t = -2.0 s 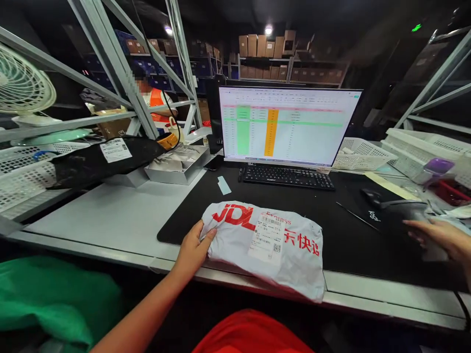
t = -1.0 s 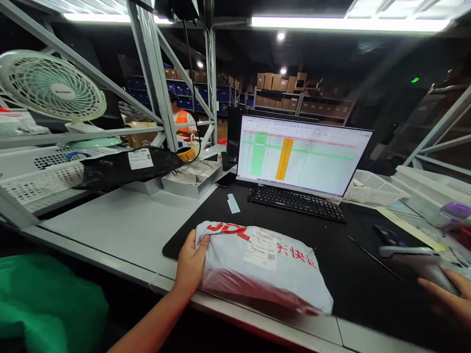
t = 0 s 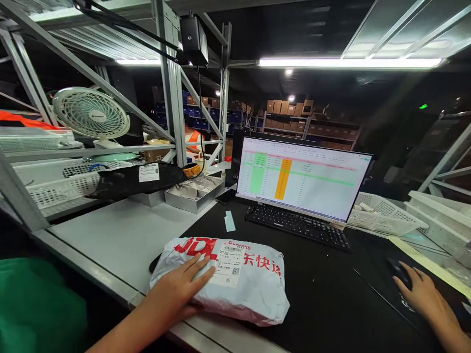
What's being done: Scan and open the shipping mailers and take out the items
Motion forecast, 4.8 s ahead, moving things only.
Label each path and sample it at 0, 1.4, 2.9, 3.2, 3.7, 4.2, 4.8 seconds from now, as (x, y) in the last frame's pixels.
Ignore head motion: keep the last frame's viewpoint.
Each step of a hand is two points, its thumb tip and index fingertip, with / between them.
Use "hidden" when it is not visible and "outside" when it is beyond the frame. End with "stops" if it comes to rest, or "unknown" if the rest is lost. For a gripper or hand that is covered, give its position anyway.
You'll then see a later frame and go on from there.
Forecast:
white JDL mailer with red print: (222, 277) (224, 291) (220, 292) (220, 307) (216, 318) (240, 330) (242, 321)
thin black knife: (384, 299) (348, 256) (335, 271) stops
left hand: (186, 296)/(212, 270) (195, 272)/(203, 272) (197, 232)/(189, 244) (221, 258)/(225, 246) (227, 290)/(222, 294) (232, 343)/(224, 348) (244, 301)/(259, 284)
right hand: (395, 275)/(398, 264) (355, 275)/(348, 264) (252, 320)/(265, 331) (270, 302)/(259, 295) (239, 289)/(239, 298) outside (278, 298)/(275, 305)

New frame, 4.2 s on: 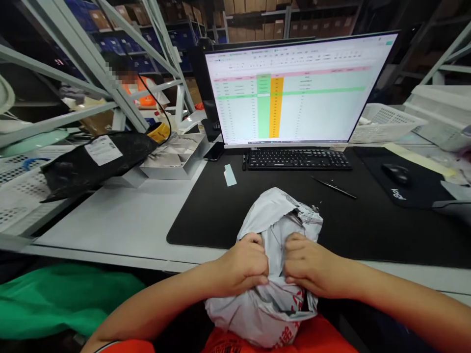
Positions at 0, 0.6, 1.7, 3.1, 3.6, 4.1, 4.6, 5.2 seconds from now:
white JDL mailer with red print: (271, 267) (270, 258) (290, 252) (290, 241) (289, 249) (258, 286) (276, 269) (289, 247)
light blue and white box: hidden hidden (271, 246) (284, 276) (281, 268) (265, 266) (266, 226) (287, 189)
left hand: (269, 285)/(261, 282) (266, 242)/(276, 224) (243, 247)/(227, 248) (252, 277)/(249, 284) (254, 280)/(262, 263) (240, 286)/(232, 300) (253, 245)/(253, 247) (253, 247)/(256, 239)
right hand: (289, 279)/(296, 282) (299, 232)/(297, 238) (348, 256)/(355, 260) (321, 304)/(321, 306) (321, 278)/(305, 269) (298, 280)/(296, 347) (281, 254)/(274, 209) (299, 210)/(294, 153)

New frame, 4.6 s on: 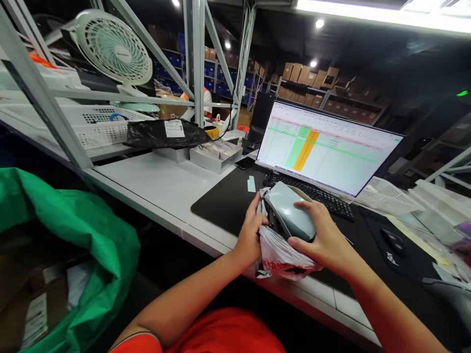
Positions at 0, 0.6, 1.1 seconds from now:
white JDL mailer with red print: (283, 252) (296, 243) (287, 230)
light blue and white box: (291, 212) (306, 201) (351, 181)
right hand: (293, 238)/(297, 206) (310, 220)/(317, 180) (374, 193)/(384, 183)

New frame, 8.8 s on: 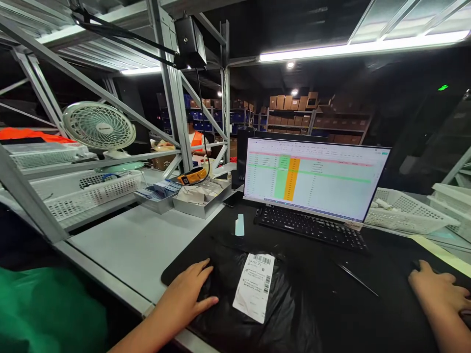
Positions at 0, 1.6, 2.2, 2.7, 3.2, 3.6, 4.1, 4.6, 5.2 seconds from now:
gray barcode scanner: hidden (428, 290) (377, 299) (464, 330) stops
black computer mouse: (419, 268) hidden (419, 278) (419, 278) (419, 278) (419, 278) (419, 278) (419, 278) hidden
black plastic mailer: (254, 294) (250, 300) (252, 304) (250, 304) (250, 297) (241, 282) (248, 287) (261, 301) (261, 249)
pale plastic product pouch: hidden hidden hidden hidden hidden (236, 301) (236, 301) (212, 339) (318, 183)
left hand: (211, 295)/(213, 269) (200, 290)/(202, 292) (199, 291)/(203, 294) (219, 286)/(225, 291) (212, 292)/(216, 301) (195, 270)/(197, 277) (193, 259)/(194, 263) (199, 306)/(215, 289) (199, 256)/(216, 244)
right hand: (412, 265)/(419, 264) (421, 313)/(452, 342) (380, 329)/(375, 302) (409, 301)/(416, 283) outside/(219, 317) outside/(278, 321) (318, 303)/(329, 315) (235, 348)/(230, 335) (349, 197)/(337, 200)

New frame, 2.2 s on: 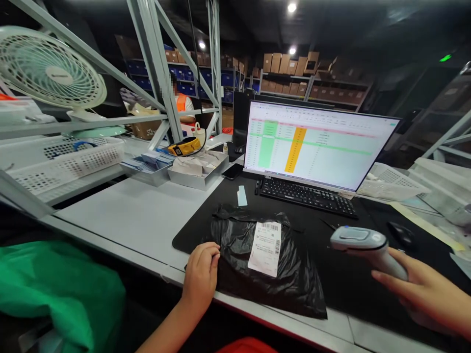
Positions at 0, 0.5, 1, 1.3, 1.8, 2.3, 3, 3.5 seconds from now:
gray barcode scanner: (372, 250) (427, 266) (427, 266) (427, 266) (427, 266) (427, 266) (427, 266) hidden
black plastic mailer: (265, 260) (266, 260) (263, 255) (254, 244) (260, 247) (272, 258) (270, 216) (275, 251)
pale plastic product pouch: hidden hidden hidden (256, 258) (256, 258) (233, 288) (332, 153) hidden
left hand: (215, 253)/(219, 255) (236, 248)/(242, 251) (229, 253)/(233, 260) (209, 236)/(212, 242) (204, 227)/(205, 230) (215, 265)/(227, 251) (209, 224)/(224, 213) (203, 247)/(221, 239)
right hand: (373, 270)/(366, 252) (393, 250)/(400, 237) (232, 304)/(235, 272) (275, 299)/(287, 271) (320, 256)/(328, 264) (252, 292)/(246, 283) (361, 167)/(347, 170) unknown

